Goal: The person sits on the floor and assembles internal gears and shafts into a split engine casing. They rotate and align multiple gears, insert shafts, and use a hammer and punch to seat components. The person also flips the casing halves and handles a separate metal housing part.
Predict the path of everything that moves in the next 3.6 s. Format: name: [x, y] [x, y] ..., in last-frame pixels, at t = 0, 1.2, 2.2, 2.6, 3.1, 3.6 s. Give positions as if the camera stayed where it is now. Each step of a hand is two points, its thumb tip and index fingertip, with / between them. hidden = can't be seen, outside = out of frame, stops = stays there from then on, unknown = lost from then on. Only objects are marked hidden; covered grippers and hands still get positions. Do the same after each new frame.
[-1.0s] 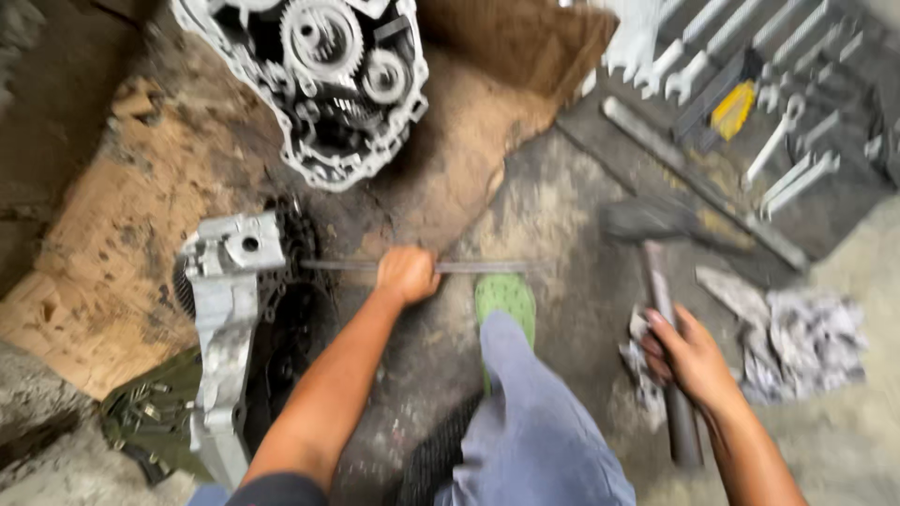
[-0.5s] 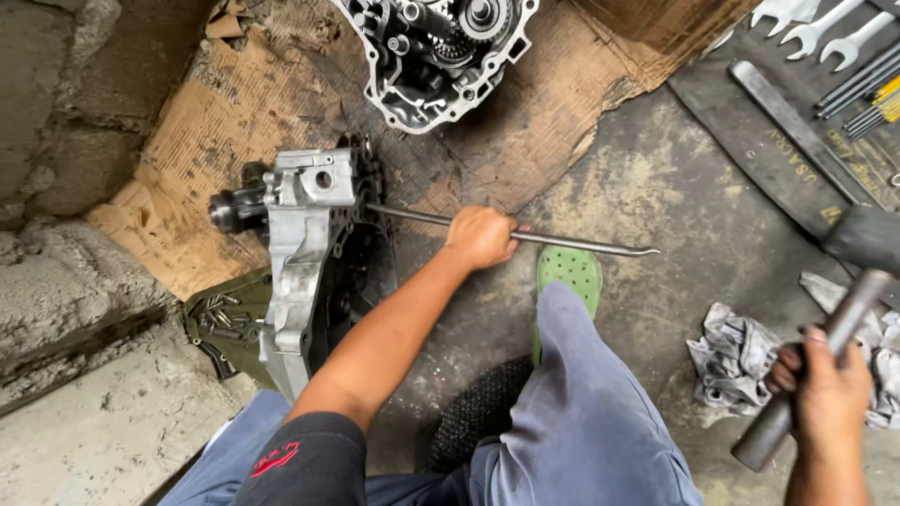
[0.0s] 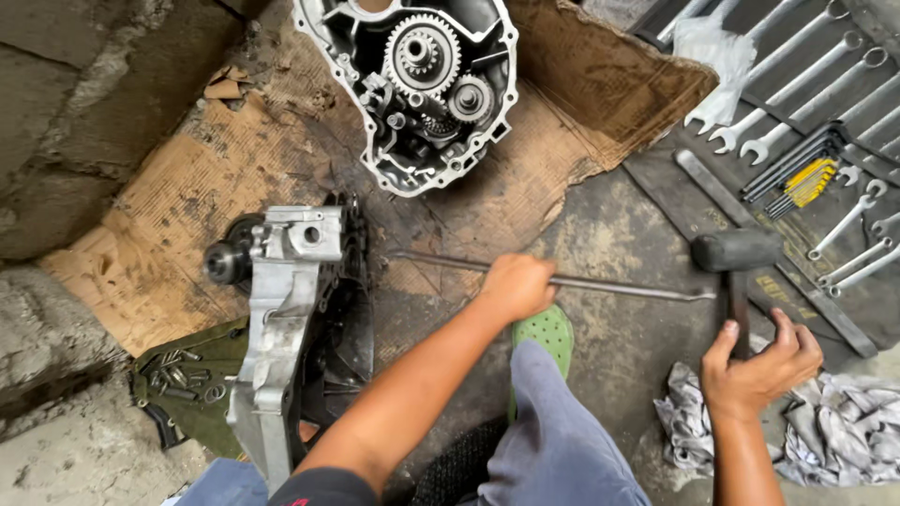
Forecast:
long steel pry bar: [551, 278] [649, 247] [622, 228] stops
black rubber mallet: [737, 288] [705, 279] stops
silver bell housing casing half: [298, 330] [298, 330] [280, 338] [259, 380] [365, 331] [423, 309]
left hand: [549, 290]/[542, 282] [395, 359]/[389, 343] [250, 328]/[237, 327] [187, 326]/[199, 329] [262, 306]/[290, 314] [323, 257]/[361, 266]
right hand: [728, 327]/[766, 320] [669, 314]/[683, 321] [342, 275]/[356, 221] [240, 345]/[267, 264] [431, 293]/[454, 276] [520, 263]/[535, 271]

